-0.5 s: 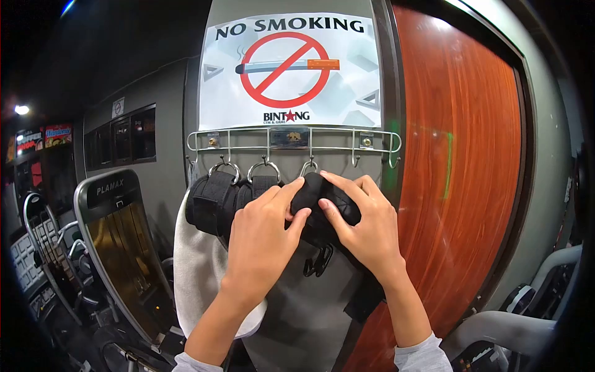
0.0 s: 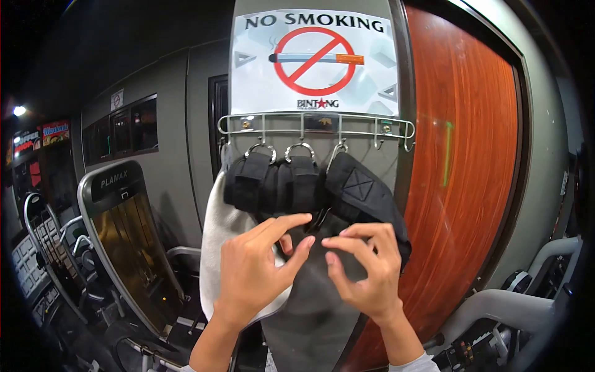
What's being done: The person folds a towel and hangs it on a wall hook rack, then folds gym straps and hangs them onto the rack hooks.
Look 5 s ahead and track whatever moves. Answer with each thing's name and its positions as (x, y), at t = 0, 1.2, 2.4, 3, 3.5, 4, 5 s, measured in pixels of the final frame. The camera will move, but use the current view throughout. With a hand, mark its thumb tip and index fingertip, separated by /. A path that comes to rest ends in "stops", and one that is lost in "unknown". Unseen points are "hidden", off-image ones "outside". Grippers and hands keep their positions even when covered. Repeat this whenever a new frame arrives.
black padded gym strap with metal ring: hidden hidden (157, 344) (145, 343) (157, 349) (232, 340) (376, 180)
left hand: (308, 241)/(305, 216) (158, 369)/(147, 358) (159, 360)/(141, 349) outside/(128, 352) (163, 370)/(151, 349) (226, 348)/(215, 331) (343, 215)/(338, 159)
right hand: (333, 253)/(331, 240) (171, 361)/(169, 356) (157, 348)/(161, 347) (144, 348)/(142, 337) (154, 355)/(156, 340) (226, 340)/(240, 331) (369, 173)/(367, 142)

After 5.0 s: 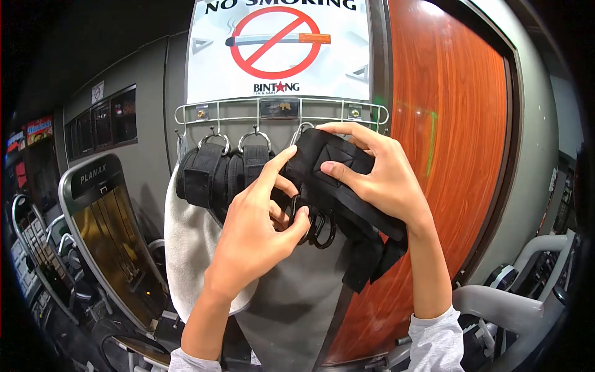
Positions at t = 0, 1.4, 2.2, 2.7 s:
black padded gym strap with metal ring: (335, 172) (320, 179) (280, 209) hidden
left hand: (298, 211)/(292, 148) (271, 220)/(269, 190) (127, 366)/(128, 362) outside/(108, 368)
right hand: (327, 165)/(326, 128) (318, 210)/(321, 180) (145, 362)/(141, 352) (122, 366)/(115, 355)

